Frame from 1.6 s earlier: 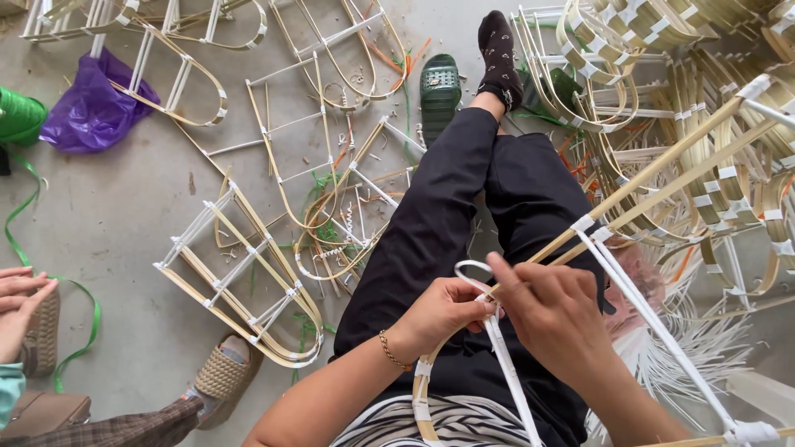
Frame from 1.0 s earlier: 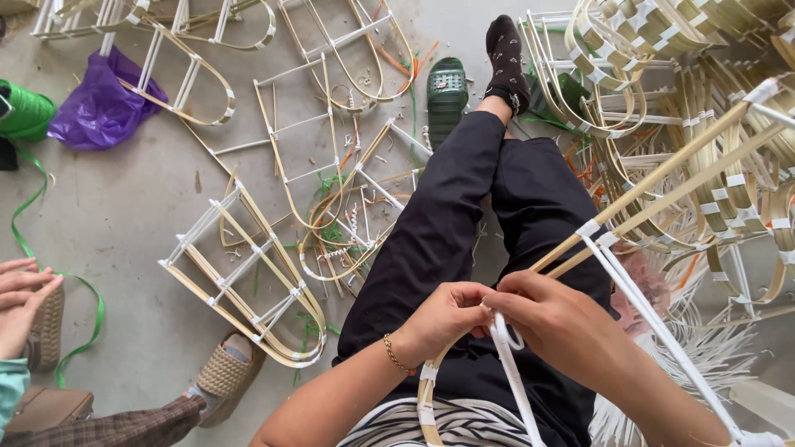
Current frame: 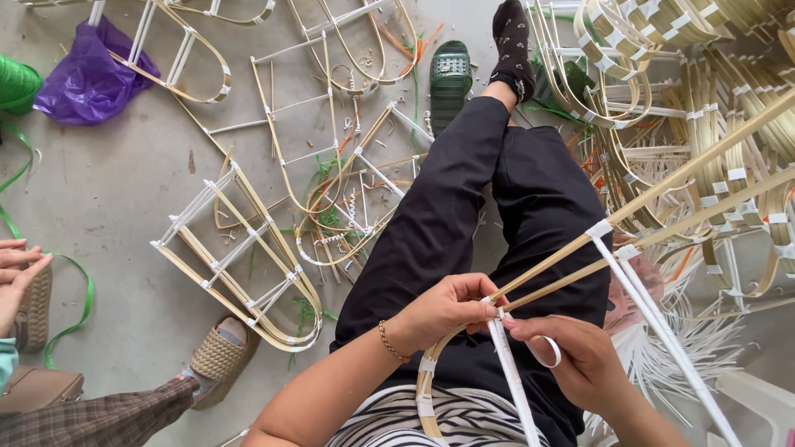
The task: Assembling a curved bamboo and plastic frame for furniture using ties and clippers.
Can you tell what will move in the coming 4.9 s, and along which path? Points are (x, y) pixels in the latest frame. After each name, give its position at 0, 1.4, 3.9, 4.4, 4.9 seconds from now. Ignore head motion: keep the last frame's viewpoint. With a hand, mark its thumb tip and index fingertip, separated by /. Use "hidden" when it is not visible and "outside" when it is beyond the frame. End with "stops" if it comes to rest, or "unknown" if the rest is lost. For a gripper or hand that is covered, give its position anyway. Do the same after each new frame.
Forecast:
U-shaped bamboo frame with white crossbars: (658, 329) (552, 259) (581, 224) (352, 95) (404, 89)
white plastic tie strip: (553, 350) (452, 372) (541, 423) (546, 337) (558, 323)
left hand: (498, 310)/(503, 306) (443, 284)/(444, 282) (431, 277)/(445, 269) (400, 253)/(412, 242) (432, 243)/(446, 233)
right hand: (530, 339)/(517, 331) (465, 378)/(455, 349) unknown

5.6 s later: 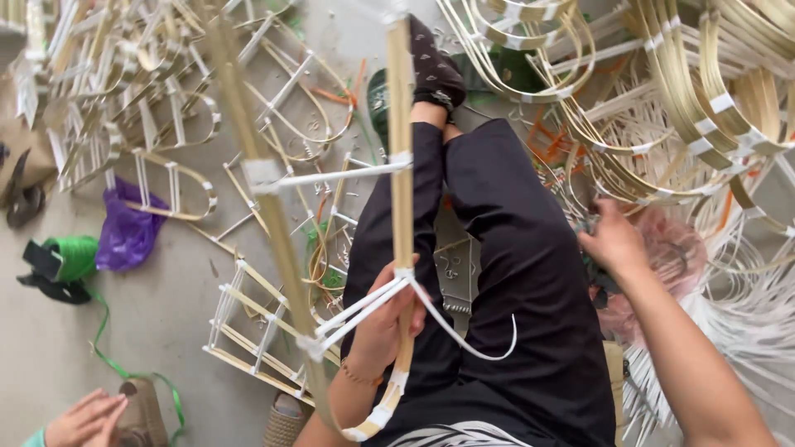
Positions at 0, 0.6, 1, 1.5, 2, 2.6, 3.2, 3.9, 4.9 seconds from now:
U-shaped bamboo frame with white crossbars: (333, 176) (343, 199) (315, 216) (308, 216) (380, 237) (431, 147) (476, 165) (504, 280) (503, 306)
white plastic tie strip: (470, 349) (478, 282) (470, 274) (433, 132) stops
teal-handled scissors: (589, 236) (478, 381) (447, 368) (453, 360) hidden hidden hidden hidden hidden
left hand: (404, 284)/(411, 259) (381, 308)/(399, 280) (364, 328)/(385, 289) (378, 332)/(388, 293) (394, 330)/(394, 297) (356, 317)/(357, 272) (350, 297)/(362, 258) (428, 368)/(418, 366) (415, 377)/(397, 374)
right hand: (573, 226)/(597, 208) (450, 377)/(455, 363) (418, 371)/(430, 363) (426, 358)/(436, 356) (589, 302)/(601, 266) (527, 255)/(514, 206) (540, 305)/(535, 266) (463, 386)/(460, 370) (437, 389)/(427, 366)

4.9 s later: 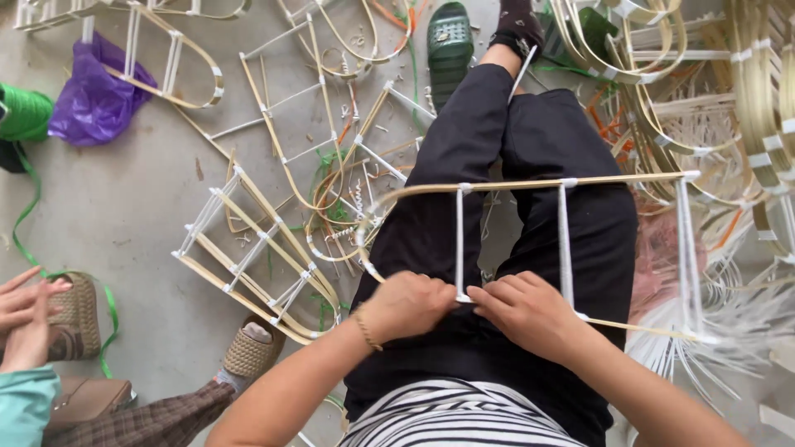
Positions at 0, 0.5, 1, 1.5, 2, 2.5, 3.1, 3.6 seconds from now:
U-shaped bamboo frame with white crossbars: (565, 248) (514, 219) (513, 226) (609, 169) (578, 343) (567, 326) (400, 310) (437, 317)
left hand: (451, 305)/(432, 299) (491, 292)/(483, 279) (490, 287)/(484, 284) (652, 276)/(639, 257) (517, 281)/(458, 168) (437, 203)/(469, 154) (589, 368)/(579, 352) (582, 405)/(568, 386)
right hand: (482, 314)/(477, 291) (523, 304)/(523, 275) (529, 323)/(529, 301) outside (790, 239)/(748, 175) (754, 290)/(751, 220) (649, 337)/(617, 348) (596, 391)/(594, 400)

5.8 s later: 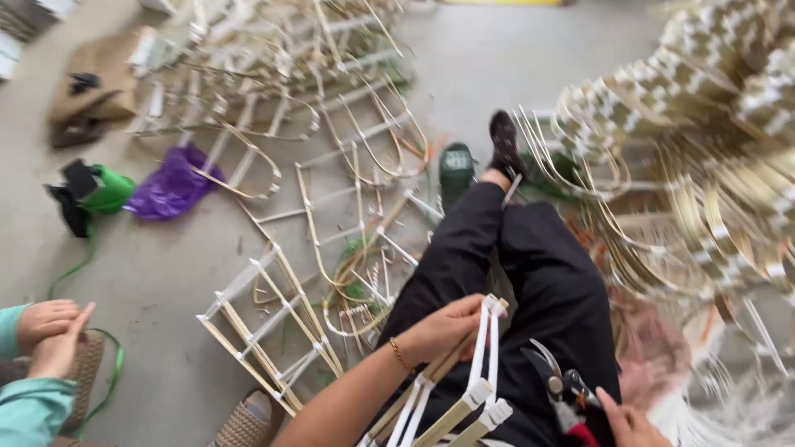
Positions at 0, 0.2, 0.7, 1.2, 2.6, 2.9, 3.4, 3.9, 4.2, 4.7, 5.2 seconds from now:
U-shaped bamboo frame with white crossbars: (416, 404) (420, 418) (431, 412) (429, 415) (435, 436) (434, 415) (477, 322) (471, 392) (457, 348) (558, 246) (561, 220)
red-handled pruning shears: hidden (610, 415) (569, 399) (565, 395) (546, 429) (552, 397) (666, 298) (629, 300) (645, 335) hidden hidden
left hand: (490, 315)/(501, 322) (501, 331)/(519, 327) (513, 343)/(531, 339) (515, 348)/(530, 346) (518, 386)/(529, 393) (510, 354)/(519, 354) (504, 214)/(511, 166) (571, 346)/(572, 337) (524, 251)/(529, 256) (516, 90)/(531, 116) (495, 188)/(496, 173)

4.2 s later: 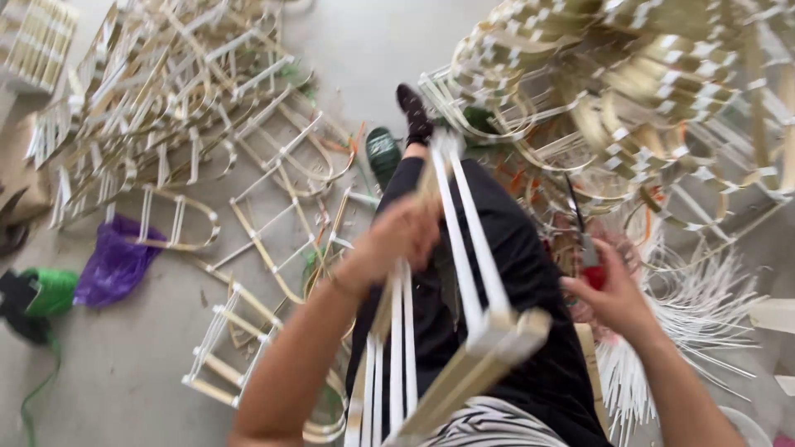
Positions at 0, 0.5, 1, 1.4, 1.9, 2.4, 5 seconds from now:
U-shaped bamboo frame with white crossbars: (400, 335) (453, 206) (460, 174) (451, 182) (446, 200) (441, 214) (223, 405)
left hand: (433, 219)/(440, 221) (346, 68)/(378, 88) (384, 167)/(387, 149) (401, 228)/(408, 212) (392, 231)/(404, 215) (391, 238)/(405, 221) (302, 427)/(263, 429)
right hand: (567, 286)/(579, 252) (601, 299)/(606, 286) (529, 239)/(516, 212) (516, 244)/(501, 223) (509, 277)/(495, 251) (499, 313)/(487, 272) unknown

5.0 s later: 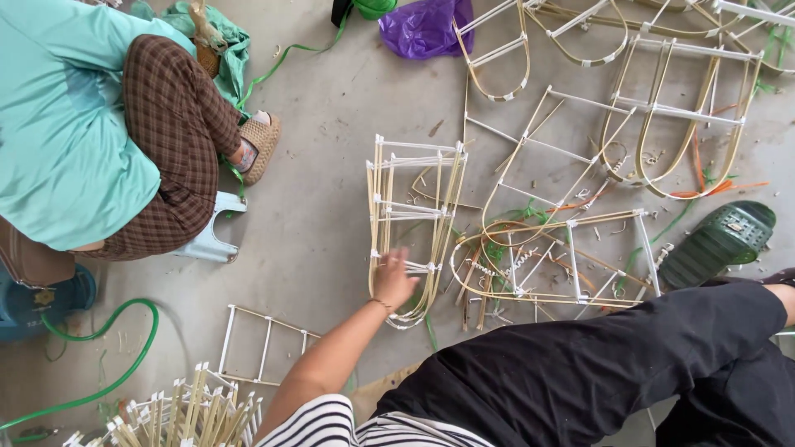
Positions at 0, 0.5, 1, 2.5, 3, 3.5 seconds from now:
U-shaped bamboo frame with white crossbars: (573, 258) (573, 258) (573, 258) (612, 264) (635, 261) (631, 270)
left hand: (416, 282)/(403, 250) (488, 301)/(492, 292) (508, 275)/(512, 248) (536, 322)/(526, 325) (559, 320)/(548, 321) (554, 321)/(547, 320)

